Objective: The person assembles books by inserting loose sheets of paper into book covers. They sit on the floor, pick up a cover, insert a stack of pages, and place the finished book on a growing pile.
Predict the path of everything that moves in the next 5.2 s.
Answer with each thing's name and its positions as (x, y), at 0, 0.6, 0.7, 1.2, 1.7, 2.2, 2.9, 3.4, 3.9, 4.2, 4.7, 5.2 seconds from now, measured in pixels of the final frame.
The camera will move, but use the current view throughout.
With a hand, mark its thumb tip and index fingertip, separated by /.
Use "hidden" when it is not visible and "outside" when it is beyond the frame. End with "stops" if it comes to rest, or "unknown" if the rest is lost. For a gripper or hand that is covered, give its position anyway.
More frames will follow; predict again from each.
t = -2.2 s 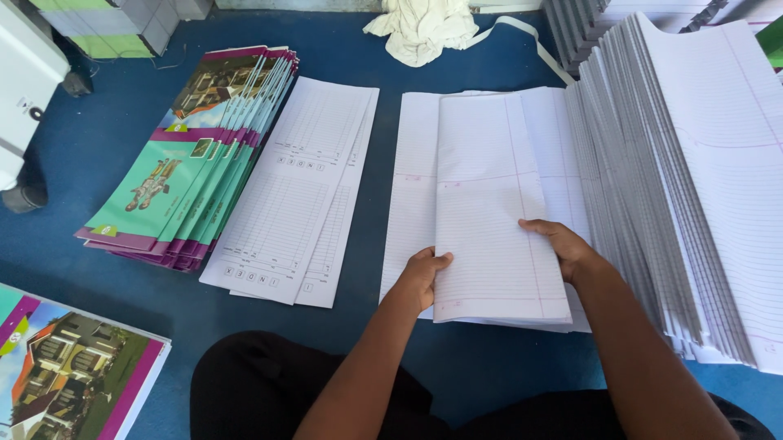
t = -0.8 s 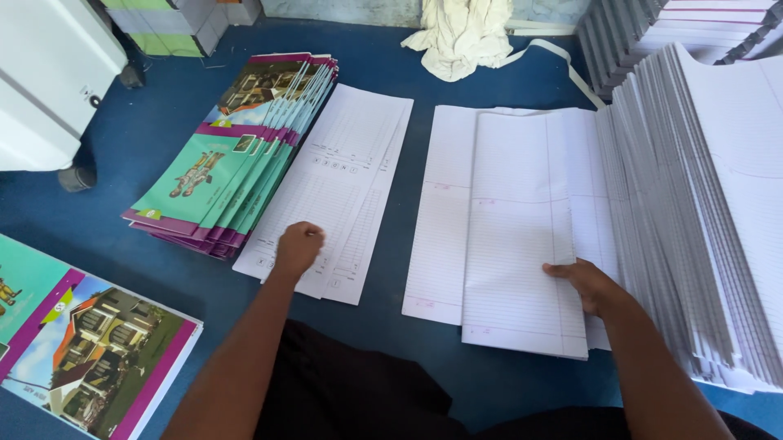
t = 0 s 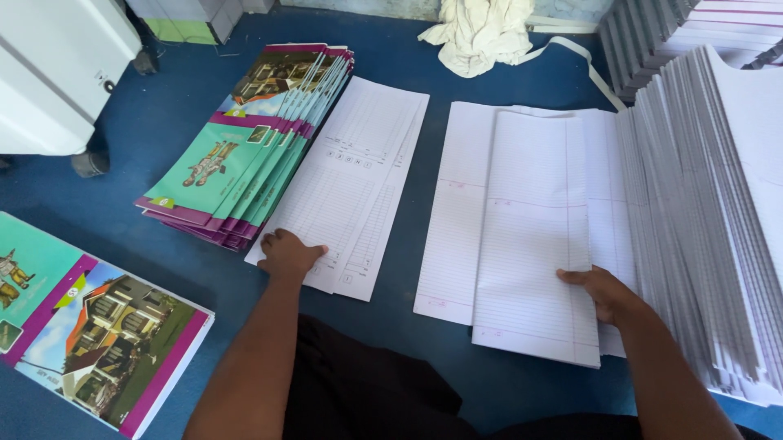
folded bundle of ruled pages: (537, 232) (533, 232) (533, 232) (534, 232) (534, 233) (535, 233) (529, 229) (460, 206) (413, 198) stops
folded printed index and picture sheet: (343, 181) (348, 183) (348, 182) (365, 169) (389, 186) (382, 193) (379, 199) (369, 201) (344, 192) stops
left hand: (328, 250)/(274, 232) (315, 236)/(309, 235) (323, 230)/(317, 230) (363, 244)/(346, 216) (395, 271)/(378, 232) (371, 250)/(361, 235) (379, 269)/(360, 245) (366, 230)/(358, 264) (358, 241)/(349, 245) (359, 247)/(343, 241) (361, 247)/(348, 237) (364, 249)/(351, 237)
right hand: (556, 272)/(569, 274) (554, 270)/(567, 272) (554, 270)/(567, 272) (553, 270)/(567, 271) (552, 270)/(564, 272) (554, 270)/(565, 271) (548, 263)/(558, 258) (471, 238)/(480, 232) (418, 232)/(428, 225) (418, 239)/(433, 240) (425, 247)/(438, 260) (423, 253)/(458, 243)

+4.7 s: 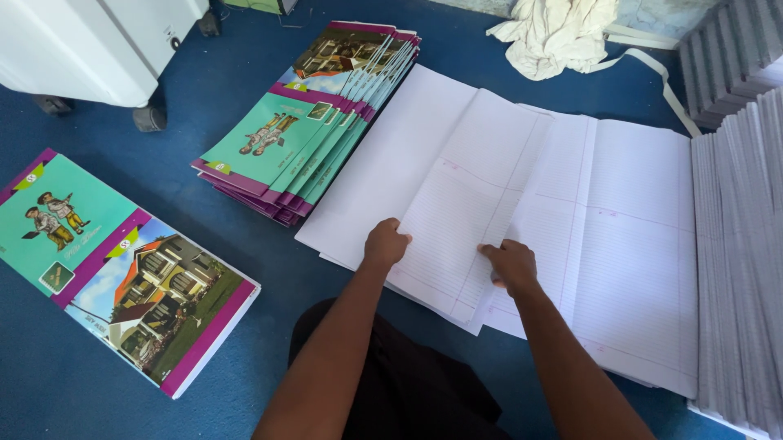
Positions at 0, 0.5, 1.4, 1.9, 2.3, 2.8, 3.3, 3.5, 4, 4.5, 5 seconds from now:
folded bundle of ruled pages: (469, 203) (471, 199) (471, 197) (473, 199) (473, 198) (470, 197) (470, 200) (478, 197) (502, 198) (562, 212) (625, 226)
folded printed index and picture sheet: (404, 180) (403, 179) (401, 178) (404, 179) (403, 178) (401, 178) (401, 181) (407, 181) (435, 200) (477, 211) (530, 217)
right hand: (479, 246)/(490, 261) (476, 252)/(513, 247) (483, 264)/(501, 260) (477, 268)/(502, 276) (487, 259)/(500, 269) (484, 247)/(495, 256) (486, 249)/(488, 252) (499, 249)/(501, 248) (531, 243)/(531, 243) (599, 266)/(602, 267) (667, 286)/(672, 285)

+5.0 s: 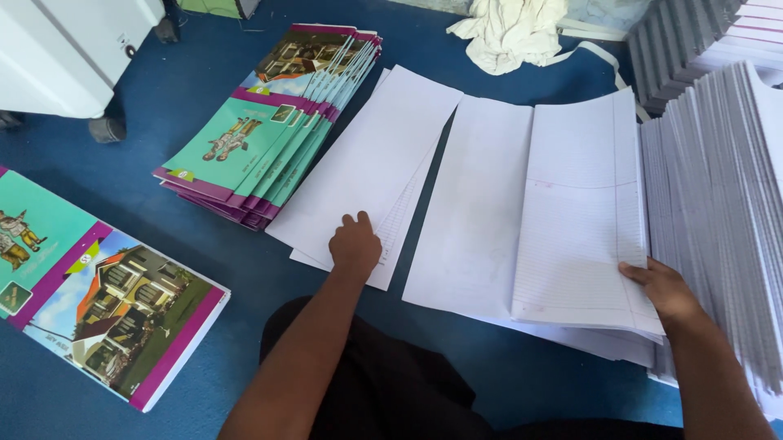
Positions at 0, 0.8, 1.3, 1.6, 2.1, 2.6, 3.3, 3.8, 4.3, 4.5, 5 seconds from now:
folded bundle of ruled pages: (582, 213) (584, 225) (584, 224) (571, 222) (547, 227) (545, 229) (547, 228) (556, 230) (554, 228) (555, 227) (570, 230)
folded printed index and picture sheet: (495, 210) (502, 216) (503, 214) (494, 212) (480, 210) (480, 209) (480, 209) (480, 210) (482, 210) (485, 209) (517, 206)
left hand: (373, 240)/(362, 224) (442, 270)/(413, 251) (438, 243)/(439, 246) (428, 233)/(437, 210) (418, 238)/(421, 211) (421, 239)/(422, 212) (422, 242)/(424, 213) (423, 243)/(427, 213) (433, 246)/(441, 214) (443, 246)/(450, 212) (541, 267)/(542, 225)
right hand: (622, 267)/(628, 266) (621, 277)/(624, 277) (614, 280)/(620, 281) (596, 277)/(597, 277) (581, 279)/(610, 271) (561, 276)/(591, 300) (577, 274)/(592, 278) (591, 271)/(605, 273) (592, 269)/(601, 261) stops

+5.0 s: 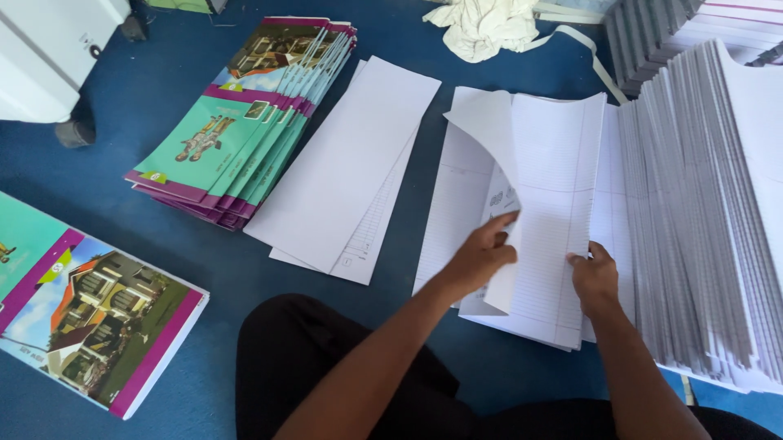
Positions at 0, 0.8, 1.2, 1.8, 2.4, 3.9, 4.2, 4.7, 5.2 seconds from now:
folded printed index and picture sheet: (495, 196) (534, 220) (531, 220) (529, 216) (527, 217) (524, 212) stops
left hand: (517, 256)/(519, 214) (512, 254)/(516, 248) (474, 253)/(468, 248) (472, 247)/(478, 253) (471, 246)/(477, 252) (483, 248)/(484, 250) (478, 252)/(479, 255) (464, 253)/(467, 256) (453, 247)/(454, 251)
right hand: (572, 257)/(581, 250) (565, 256)/(564, 251) (562, 255)/(562, 249) (558, 251)/(563, 245) (555, 251)/(557, 247) (570, 235)/(555, 247) (541, 263)/(541, 266) (537, 259)/(540, 259) (538, 260)/(542, 256)

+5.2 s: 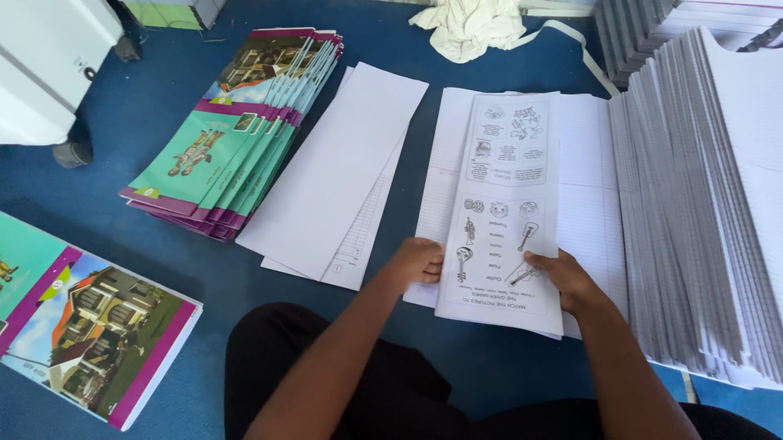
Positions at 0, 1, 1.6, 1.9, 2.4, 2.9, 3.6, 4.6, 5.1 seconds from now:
green and purple notebook cover: (225, 115) (226, 111) (225, 118) (232, 126) (238, 124) (319, 88) (402, 137) (401, 171) (405, 171)
left hand: (441, 246)/(444, 250) (242, 198)/(193, 182) (235, 200)/(224, 192) (238, 199)/(221, 179) (245, 180)/(242, 173) (302, 131)/(302, 82) (345, 187)/(347, 157) (385, 282)/(390, 251) (383, 277)/(392, 256)

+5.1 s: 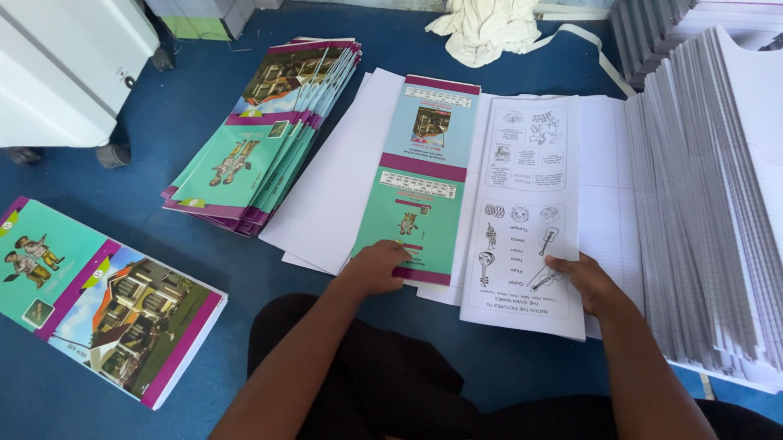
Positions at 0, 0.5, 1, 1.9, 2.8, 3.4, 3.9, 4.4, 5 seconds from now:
folded printed index and picture sheet: (527, 214) (528, 208) (531, 215) (548, 204) hidden hidden hidden hidden hidden
green and purple notebook cover: (421, 175) (426, 170) (460, 176) (485, 188) (487, 190) stops
left hand: (398, 279)/(407, 258) (407, 252)/(410, 245) (442, 283)/(450, 273) (442, 261)/(437, 245) (423, 249)/(430, 239) (425, 249)/(430, 238) (427, 252)/(423, 232) (429, 254)/(425, 235) (430, 258)/(425, 237)
right hand: (545, 259)/(551, 256) (546, 251)/(557, 248) (537, 250)/(544, 247) (523, 250)/(529, 249) (523, 242)/(526, 244) (517, 245)/(525, 245) stops

